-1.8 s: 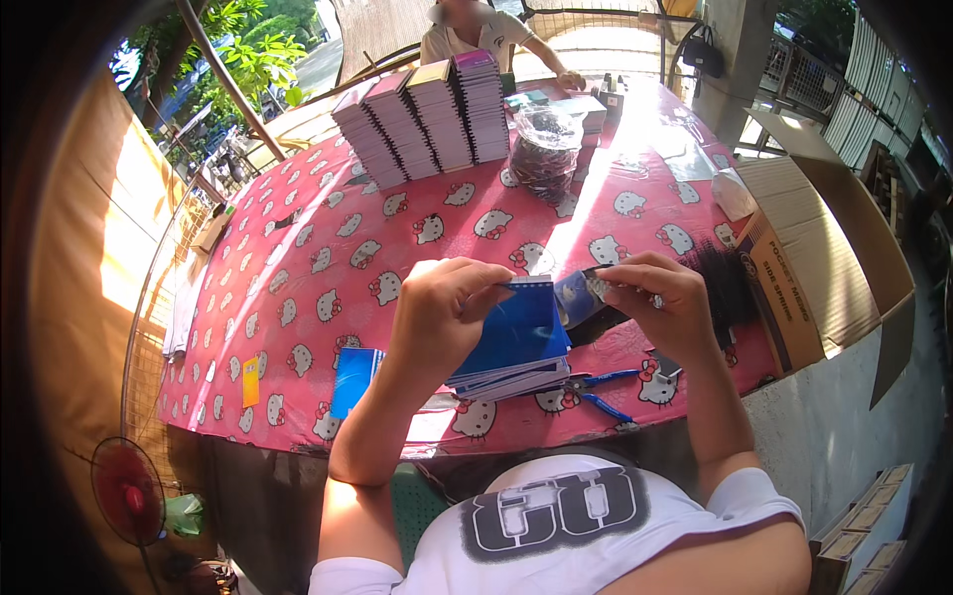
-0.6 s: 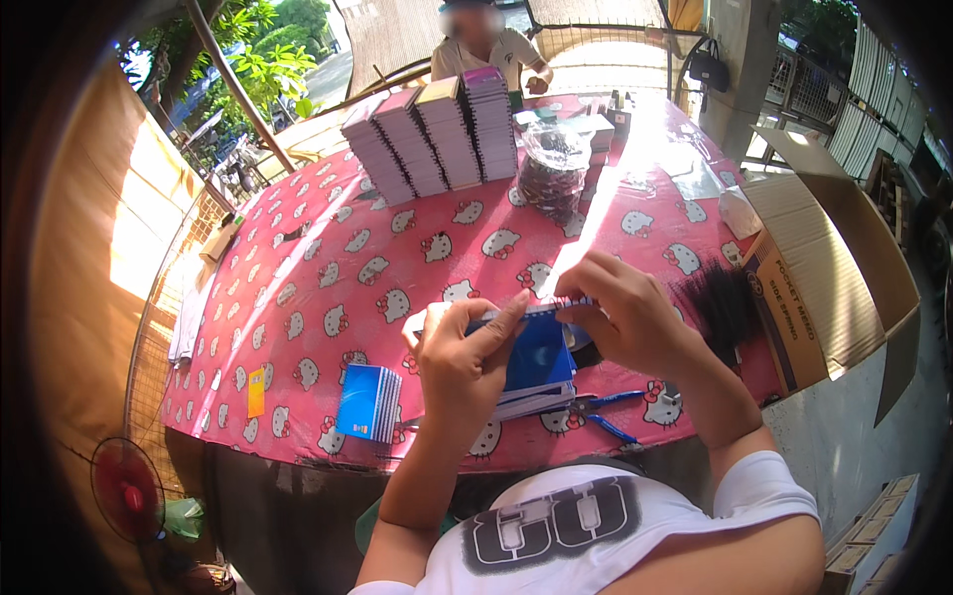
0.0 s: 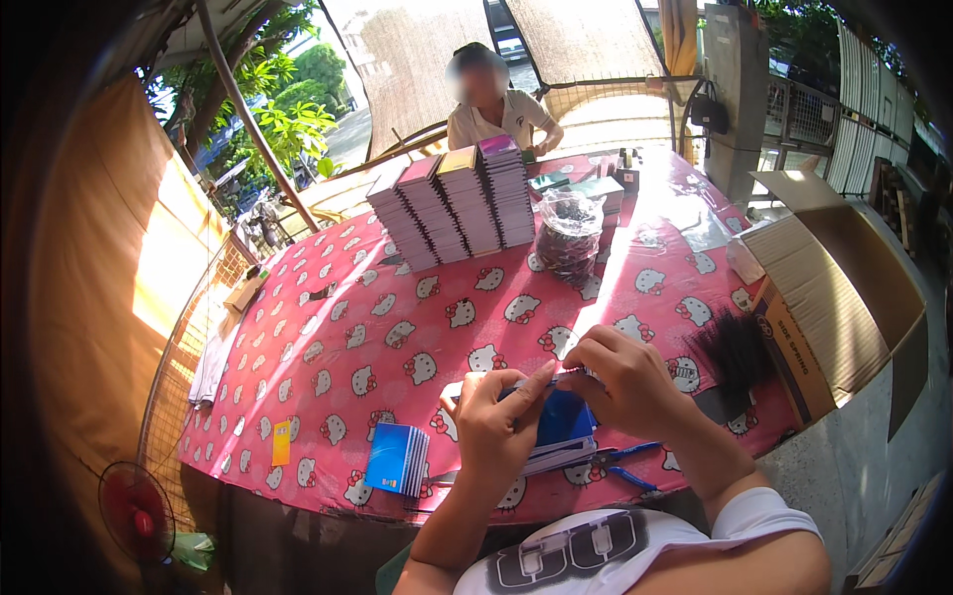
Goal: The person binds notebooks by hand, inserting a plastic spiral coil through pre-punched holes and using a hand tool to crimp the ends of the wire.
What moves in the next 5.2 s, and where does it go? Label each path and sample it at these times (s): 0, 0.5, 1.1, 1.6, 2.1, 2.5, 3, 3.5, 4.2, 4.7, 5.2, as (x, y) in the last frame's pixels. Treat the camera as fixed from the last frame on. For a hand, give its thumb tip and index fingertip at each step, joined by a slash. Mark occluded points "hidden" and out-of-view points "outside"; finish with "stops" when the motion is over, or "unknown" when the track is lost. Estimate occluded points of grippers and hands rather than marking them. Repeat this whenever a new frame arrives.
blue notebook: (548, 414) (545, 406) (538, 412) (539, 411) (539, 411) (542, 401) (540, 409) (537, 402) (538, 407) (535, 408) (449, 420)
black spiral coil: (572, 373) (618, 375) (633, 379) (626, 360) (607, 368) (605, 362) (569, 374) (538, 369) (570, 404) (564, 410) (437, 417)
slide sandal with blue strap: (608, 377) (610, 374) (644, 271) (644, 296) (617, 322) (614, 303) (545, 337) (628, 341) (621, 396) stops
blue-handled pliers: (618, 463) (618, 463) (618, 463) (618, 463) (618, 463) (618, 463) (618, 463) (618, 463) (637, 460) (590, 477) (586, 481)
left hand: (543, 394)/(552, 365) (549, 399)/(543, 365) (552, 398)/(533, 378) (537, 383)/(505, 355) (527, 392)/(503, 380) (534, 389)/(505, 370) (494, 398)/(466, 373) (497, 403)/(478, 384) (545, 462)/(544, 452) (555, 457)/(539, 460) (404, 445)/(380, 440)
right hand: (567, 375)/(581, 370) (626, 384)/(626, 346) (637, 307)/(631, 284) (618, 326)/(596, 293) (627, 343)/(610, 316) (600, 336)/(576, 307) (576, 351)/(542, 310) (650, 354)/(655, 331) (629, 476)/(634, 450) (589, 494)/(591, 453) (580, 499)/(577, 473)

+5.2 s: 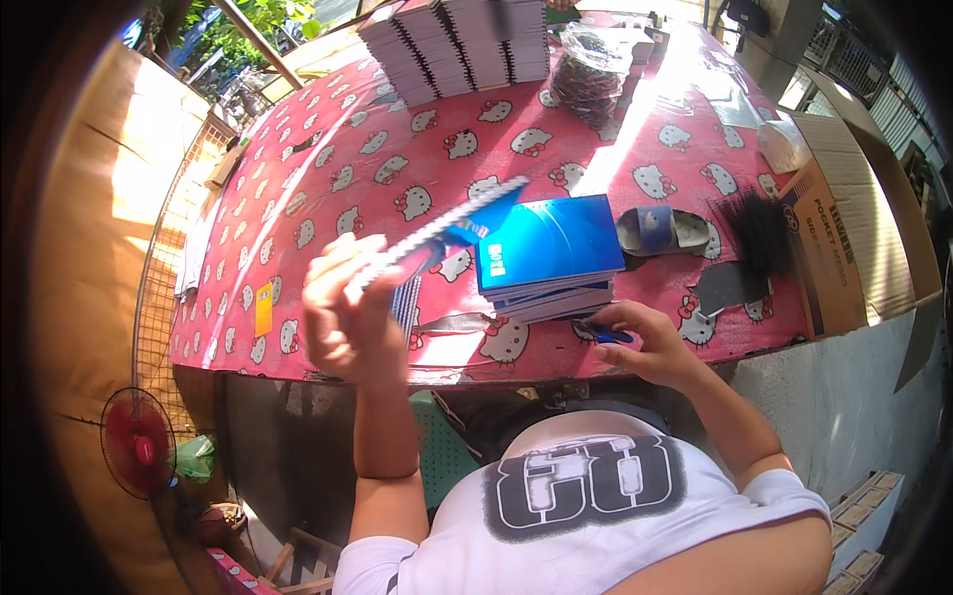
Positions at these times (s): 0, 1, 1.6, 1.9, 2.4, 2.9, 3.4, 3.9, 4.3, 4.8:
blue notebook: (454, 234) (374, 303) stops
blue notebook: (551, 241) (551, 241) (539, 241) (570, 236) (581, 237) (580, 240) (572, 240) (573, 239) (569, 235) (543, 254)
black spiral coil: hidden hidden (706, 188) (668, 193) (668, 179) (623, 205) (601, 210) (656, 217) (651, 211) (592, 224)
slide sandal with blue strap: (663, 231) (663, 231) (663, 231) (663, 231) (663, 231) (663, 231) (663, 231) (662, 218) (617, 147) (608, 127)
blue-handled pliers: (606, 333) (625, 326) stops
left hand: (394, 266)/(362, 260) (391, 231)/(389, 215) (556, 207)/(554, 186) (558, 210)/(563, 187) (579, 212)/(566, 197) (578, 219)/(565, 201) (572, 228)/(569, 203) (569, 220)/(553, 187) (574, 226)/(540, 186) (509, 230)/(473, 199)
right hand: (597, 354)/(594, 324) (714, 229)/(725, 223) (699, 196)/(701, 189) (650, 198)/(647, 178) (647, 189)/(650, 173) (621, 219)/(626, 197) (601, 209)/(613, 198) (681, 243)/(688, 202) (647, 185)/(619, 143) (619, 177)/(579, 122)

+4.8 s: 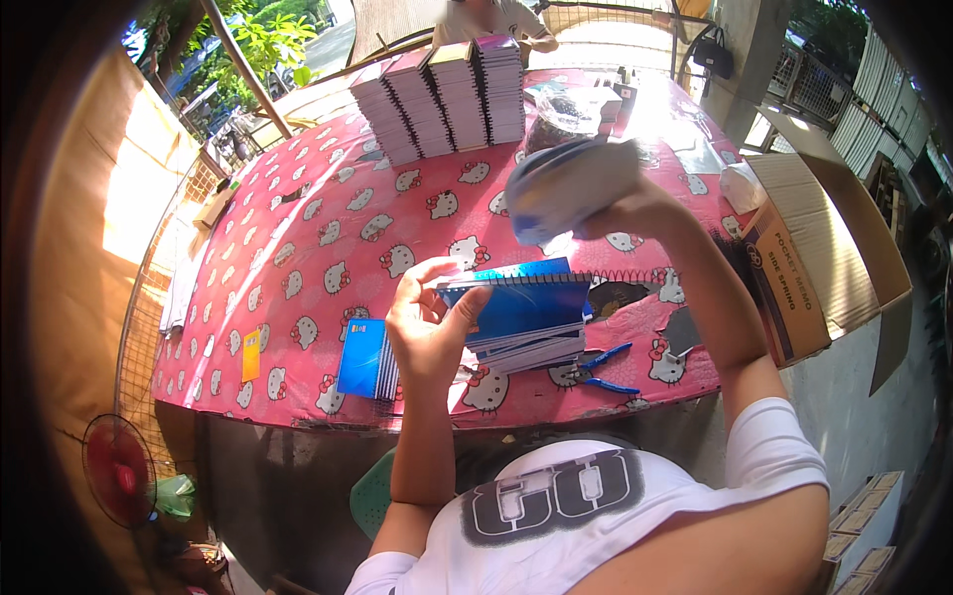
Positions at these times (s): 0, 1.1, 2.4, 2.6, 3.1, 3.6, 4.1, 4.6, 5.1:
blue notebook: (518, 306) (524, 273) (516, 281) (517, 287) (358, 357) stops
blue notebook: hidden (471, 294) (471, 294) (471, 294) (471, 294) (471, 294) (521, 299) (543, 290) (542, 291)
black spiral coil: (560, 278) (516, 249) (550, 271) (545, 286) hidden hidden hidden hidden hidden
slide sandal with blue strap: (573, 189) (633, 267) (632, 290) stops
blue-handled pliers: (597, 372) (597, 372) (586, 359) (570, 366) (598, 371) stops
left hand: (488, 287)/(455, 259) (489, 265)/(459, 252) (526, 335)/(532, 318) (522, 340)/(525, 328) (326, 355)/(329, 368) (328, 352)/(321, 352) (538, 271)/(529, 259) (529, 264)/(527, 244) (546, 271)/(533, 252)
right hand: (583, 235)/(547, 186) (644, 297)/(662, 269) (588, 382)/(600, 324) (590, 369)/(570, 363) (607, 391)/(606, 363) (688, 274)/(701, 264) (702, 256)/(707, 254) (720, 238)/(730, 226) (736, 251)/(739, 242)

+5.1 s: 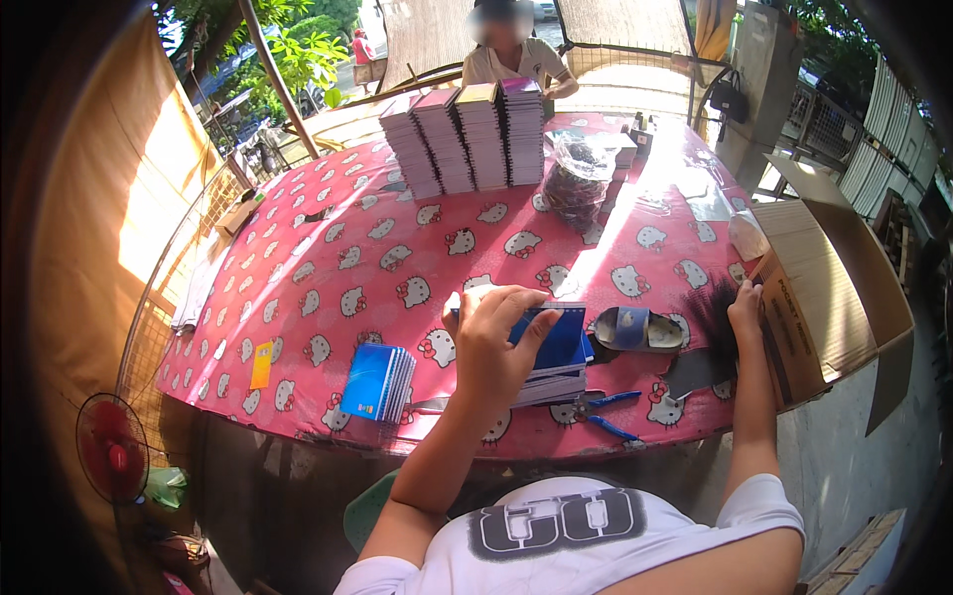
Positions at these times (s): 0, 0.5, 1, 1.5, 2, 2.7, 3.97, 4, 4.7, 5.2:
blue notebook: (545, 333) (561, 335) (557, 338) (552, 338) (553, 342) (575, 342) (524, 348) (521, 350) (526, 319) (539, 324)
black spiral coil: hidden (623, 301) (610, 309) (576, 311) (579, 316) (621, 319) (560, 318) (560, 318) (557, 317) (559, 330)
slide sandal with blue strap: (639, 329) (639, 329) (639, 329) (639, 329) (639, 329) (640, 311) (544, 246) (543, 244) (638, 320) (638, 320)
blue-handled pliers: (600, 411) (600, 411) (600, 411) (600, 411) (600, 411) (600, 411) (600, 411) (600, 411) (604, 409) (579, 391)
left hand: (552, 315)/(541, 297) (552, 306)/(537, 296) (553, 314)/(537, 302) (551, 324)/(541, 305) (553, 326)/(543, 309) (566, 321)/(551, 301) (473, 307)/(469, 286) (473, 306)/(470, 285) (545, 359)/(537, 349) (540, 368)/(537, 360)
right hand: (740, 299)/(745, 290) (615, 309)/(611, 290) (589, 310)/(584, 294) (569, 317)/(584, 302) (570, 317)/(582, 308) (652, 343)/(664, 322) (581, 259)/(571, 231) (586, 255)/(576, 227) (608, 428)/(614, 399) (588, 411)/(579, 388)

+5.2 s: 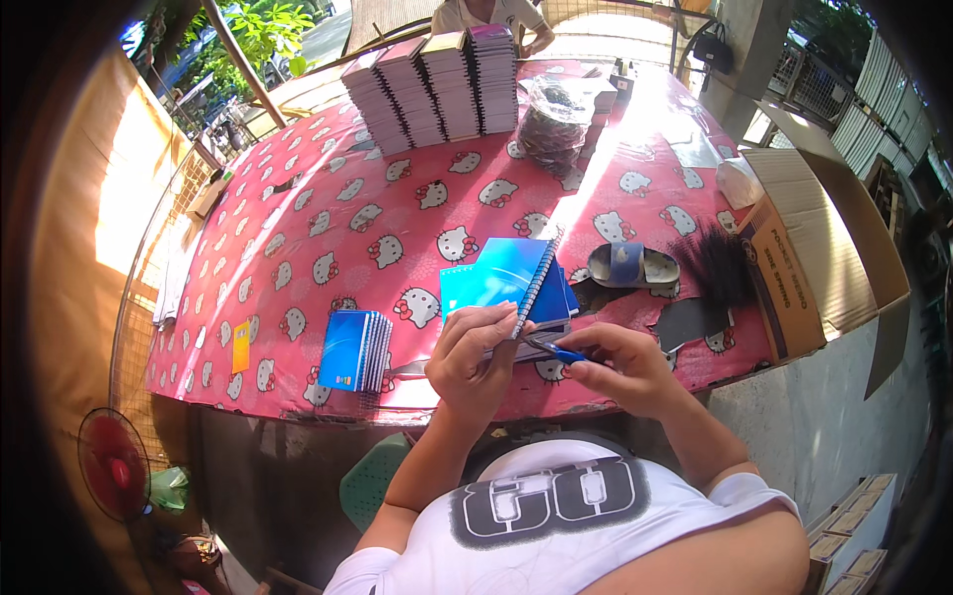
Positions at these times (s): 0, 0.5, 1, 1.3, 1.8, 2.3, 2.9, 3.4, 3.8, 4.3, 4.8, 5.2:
blue notebook: (509, 278) (310, 360) (346, 352) (339, 356) stops
blue notebook: (457, 289) (457, 289) (457, 289) (457, 289) (508, 283) (521, 295) (521, 291) (523, 293) (524, 295) (525, 298) (536, 298) (515, 294)
black spiral coil: (536, 283) (316, 347) hidden hidden hidden hidden hidden hidden hidden hidden hidden hidden
black spiral coil: hidden hidden hidden hidden (655, 247) (599, 243) (594, 250) (569, 256) (563, 255) (596, 265) (607, 264) (554, 255)
slide sandal with blue strap: (633, 266) (633, 266) (633, 266) (633, 266) (633, 266) (633, 266) hidden hidden hidden (630, 252) (628, 203) (579, 177)
blue-handled pliers: (561, 351) (597, 364) stops
left hand: (518, 326)/(513, 317) (278, 298)/(280, 278) (361, 315)/(365, 289) (370, 262)/(368, 238) (507, 256)/(505, 238) (520, 266)/(514, 248) (516, 264)/(509, 240) (519, 268)/(507, 244) (518, 271)/(511, 246) (523, 276)/(510, 249) (542, 278)/(517, 242) (469, 265)/(448, 239)
right hand: (573, 371)/(562, 346) (612, 375)/(612, 343) (698, 266)/(715, 257) (708, 253)/(718, 250) (651, 254)/(651, 232) (589, 250)/(576, 230) (572, 261)/(562, 242) (559, 259)/(564, 239) (546, 252)/(555, 238) (643, 279)/(651, 240) (616, 227)/(594, 189) (579, 223)/(554, 189)

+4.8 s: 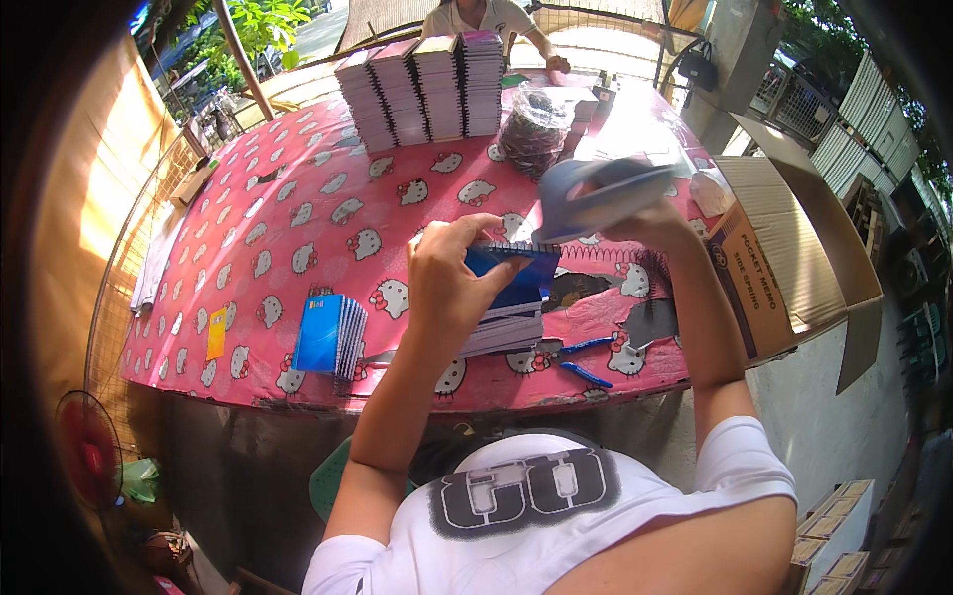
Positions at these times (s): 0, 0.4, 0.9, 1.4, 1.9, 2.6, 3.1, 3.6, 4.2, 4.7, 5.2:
blue notebook: (512, 275) (496, 271) (494, 284) (450, 233) (482, 270) (313, 328) (319, 329) (323, 329) (323, 336) (321, 303) (321, 303)
black spiral coil: (581, 251) (530, 241) (512, 259) (472, 210) (512, 265) (289, 311) hidden hidden hidden hidden hidden
slide sandal with blue strap: (603, 198) (558, 171) (509, 203) (592, 258) stops
blue-handled pliers: (575, 358) (575, 358) (575, 358) (575, 358) (546, 337) (579, 353) (570, 349) (584, 347) stops
left hand: (518, 262)/(496, 227) (450, 245)/(432, 223) (430, 256)/(423, 236) (463, 272)/(435, 262) (499, 311)/(488, 300) (274, 335)/(280, 352) (294, 349)/(294, 351) (284, 345)/(290, 333) (266, 362)/(286, 346) outside outside
right hand: (590, 220)/(571, 184) (556, 214)/(534, 182) (530, 224)/(510, 187) (587, 310)/(604, 275) (537, 360)/(549, 312) (579, 364)/(587, 344) (563, 356)/(576, 336) (336, 366)/(341, 361) (343, 292)/(349, 289) (650, 266)/(658, 258) (735, 243)/(821, 211)

